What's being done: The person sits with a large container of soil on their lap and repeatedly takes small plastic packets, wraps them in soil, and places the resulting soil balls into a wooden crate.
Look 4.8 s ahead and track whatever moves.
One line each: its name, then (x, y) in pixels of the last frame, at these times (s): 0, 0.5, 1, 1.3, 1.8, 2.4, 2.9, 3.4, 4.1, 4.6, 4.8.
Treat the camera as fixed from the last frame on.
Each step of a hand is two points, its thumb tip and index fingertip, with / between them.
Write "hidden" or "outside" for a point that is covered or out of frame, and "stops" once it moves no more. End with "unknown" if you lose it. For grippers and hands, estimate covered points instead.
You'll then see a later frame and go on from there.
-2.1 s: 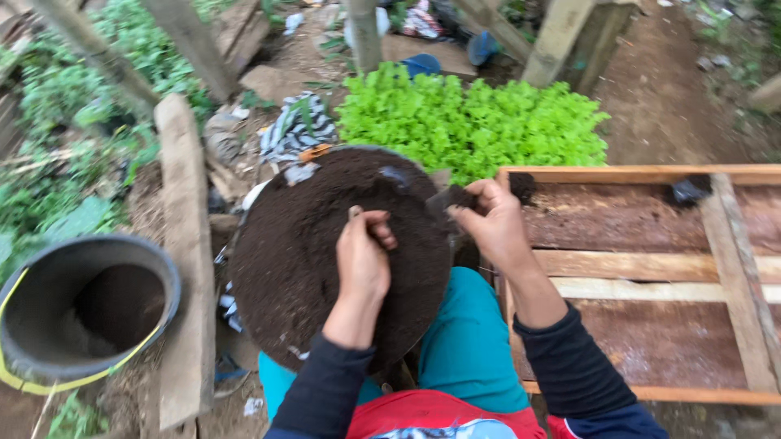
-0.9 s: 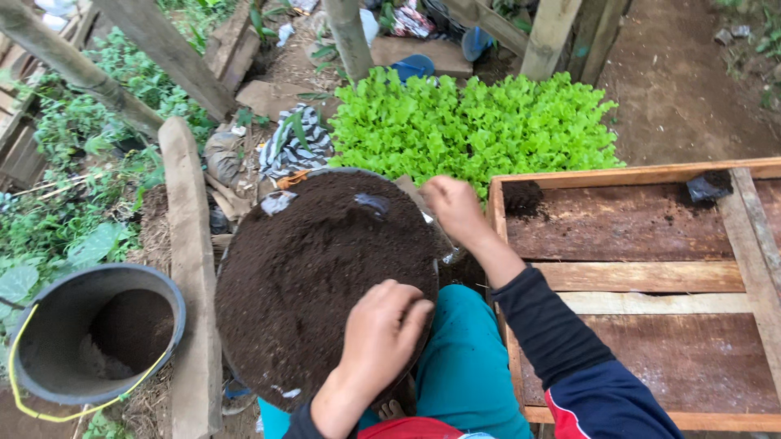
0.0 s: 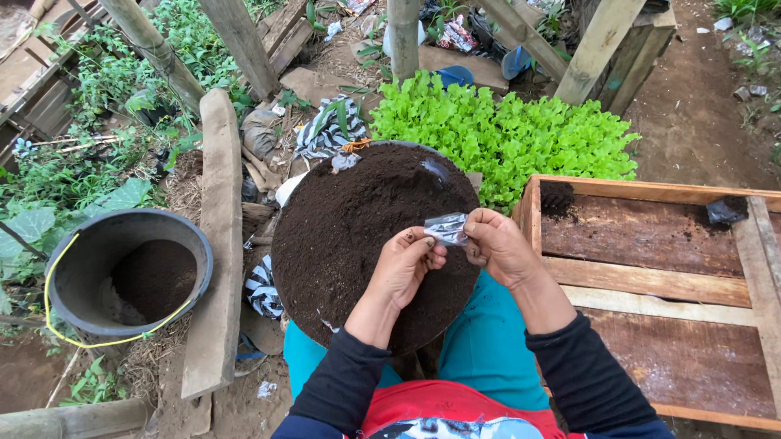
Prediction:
small plastic soil packet: (447, 228) (435, 248) (432, 249) (432, 247) (392, 231) (389, 232) (406, 227) (422, 232) (402, 232) (416, 228) (417, 230)
left hand: (435, 239)/(435, 234) (438, 239)/(436, 250) (431, 235)/(443, 258) (425, 240)/(432, 245) (383, 225)/(386, 216) (382, 226)/(390, 215) (407, 234)/(422, 227) (404, 233)/(426, 220) (380, 189)/(402, 216) (376, 202)/(412, 207) (376, 195)/(405, 197)
right hand: (465, 228)/(470, 227) (438, 250)/(434, 240) (440, 248)/(439, 248) (436, 265)/(439, 238) (400, 275)/(389, 250) (412, 178)/(416, 172) (424, 186)/(427, 164) (434, 248)/(435, 250) (406, 215)/(409, 194) (420, 180)/(432, 161) (426, 194)/(439, 178)

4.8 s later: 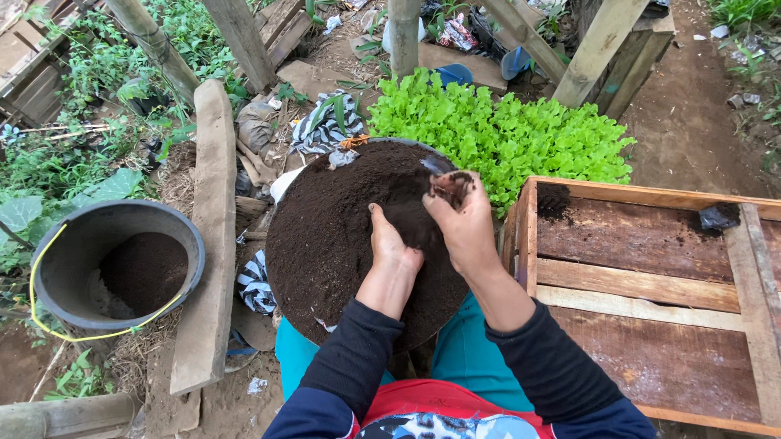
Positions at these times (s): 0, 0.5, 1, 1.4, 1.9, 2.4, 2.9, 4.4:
small plastic soil packet: (415, 232) (551, 195) (572, 200) stops
small plastic soil packet: hidden (435, 168) (435, 168) (435, 168) (440, 180) (442, 223) (421, 238) (414, 232)
left hand: (374, 195)/(404, 198) (427, 207)/(439, 216) (437, 221)/(439, 230) (449, 223)/(450, 236) (409, 229)/(423, 231) (420, 229)/(426, 228) (422, 234)/(426, 246) (413, 236)/(420, 235)
right hand: (426, 196)/(440, 181) (546, 198)/(556, 188) (574, 197)/(572, 196) (519, 158)/(517, 163) (456, 166)/(458, 165) (460, 218)/(464, 214) (427, 245)/(425, 233) (428, 167)/(431, 159)

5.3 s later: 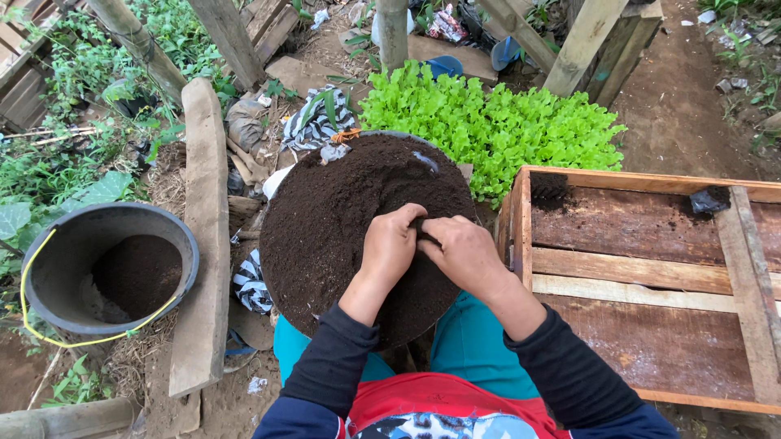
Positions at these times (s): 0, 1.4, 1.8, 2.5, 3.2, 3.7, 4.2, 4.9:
small plastic soil packet: (419, 228) (413, 226) (415, 214) (592, 186) (567, 184) stops
small plastic soil packet: hidden hidden hidden (424, 164) (424, 164) (418, 160) (418, 161) (410, 220)
left hand: (407, 223)/(426, 215) (377, 207)/(406, 213) (371, 203)/(406, 202) (433, 232)/(436, 238) (491, 339)/(471, 349) unknown
right hand: (426, 243)/(423, 232) (416, 176)/(428, 154) (408, 221)/(423, 196) (586, 192)/(591, 189) (499, 168)/(494, 169) (431, 167)/(432, 165) (431, 160)/(437, 156) (424, 232)/(424, 221)

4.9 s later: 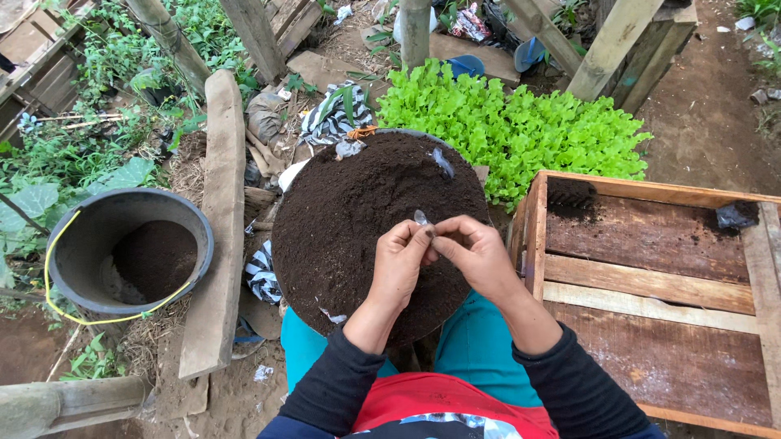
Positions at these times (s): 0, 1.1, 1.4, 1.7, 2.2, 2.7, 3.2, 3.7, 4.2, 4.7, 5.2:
small plastic soil packet: (422, 223) (412, 228) (408, 230) (417, 217) (412, 231) (398, 231) (391, 226) (413, 228) (418, 224) (415, 243) (403, 232)
left hand: (429, 225)/(432, 240) (407, 236)/(403, 234) (377, 228)/(389, 233) (414, 230)/(406, 223) (402, 222)/(419, 231) (392, 220)/(399, 213) (379, 210)/(392, 200) (410, 235)/(423, 230) (423, 236)/(437, 225) (403, 205)/(422, 223) (384, 191)/(404, 210)
right hand: (436, 236)/(437, 225) (449, 218)/(442, 210) (408, 220)/(415, 212) (426, 211)/(432, 213) (420, 241)/(419, 227) (382, 273)/(385, 255) (396, 232)/(400, 211) (432, 170)/(436, 162) (446, 212)/(436, 200) (421, 255)/(419, 236) (401, 225)/(404, 199)

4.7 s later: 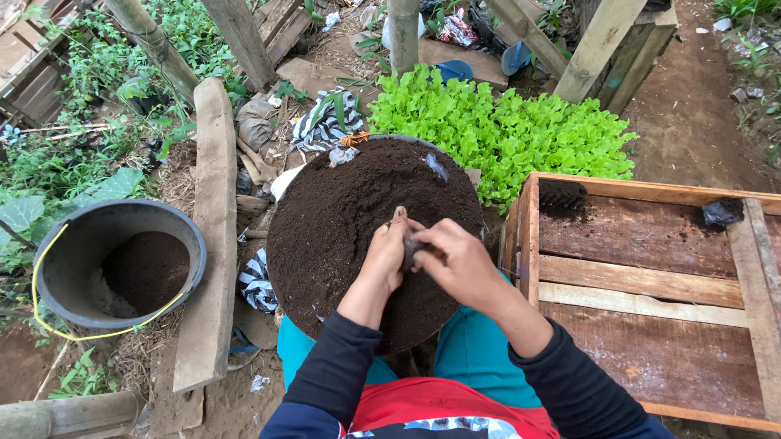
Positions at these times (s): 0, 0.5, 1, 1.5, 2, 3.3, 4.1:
small plastic soil packet: (411, 248) (400, 237) (411, 235) (413, 223) (583, 195) stops
small plastic soil packet: hidden hidden hidden hidden (453, 157) (439, 155) (426, 223)
left hand: (398, 210)/(418, 227) (380, 197)/(400, 215) (371, 210)/(406, 217) (368, 203)/(400, 207) (419, 214)/(420, 228) (418, 239)/(421, 248) (429, 225)/(431, 236)
right hand: (418, 259)/(415, 240) (396, 229)/(399, 203) (417, 177)/(431, 163) (414, 226)/(428, 203) (581, 197)/(590, 193) (439, 172)/(447, 175) (435, 234)/(434, 226)

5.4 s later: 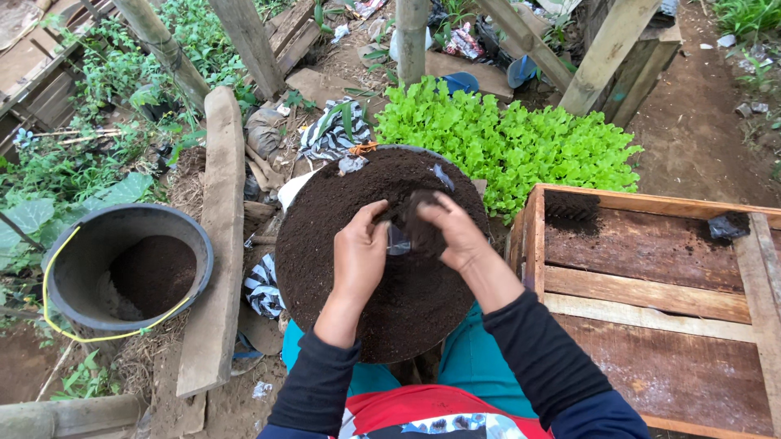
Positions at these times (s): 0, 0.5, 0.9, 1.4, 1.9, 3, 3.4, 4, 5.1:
small plastic soil packet: (398, 239) (416, 236) (425, 235) (403, 239) (405, 242) (542, 205) (631, 202) hidden hidden
small plastic soil packet: hidden hidden hidden hidden hidden (448, 174) (448, 174) (448, 174) (440, 228)
left hand: (385, 225)/(389, 206) (412, 242)/(427, 235) (422, 240)/(439, 228) (382, 207)/(403, 225) (369, 211)/(402, 226) (415, 213)/(432, 228) (431, 238)/(431, 244) (438, 241)/(441, 246) (438, 235)/(441, 235)
right hand: (414, 213)/(421, 192) (435, 196)/(439, 179) (448, 251)/(434, 245) (445, 227)/(443, 210) (419, 200)/(426, 180) (533, 218)/(542, 207) (618, 211)/(623, 212) (589, 185)/(592, 172) (457, 217)/(457, 214)

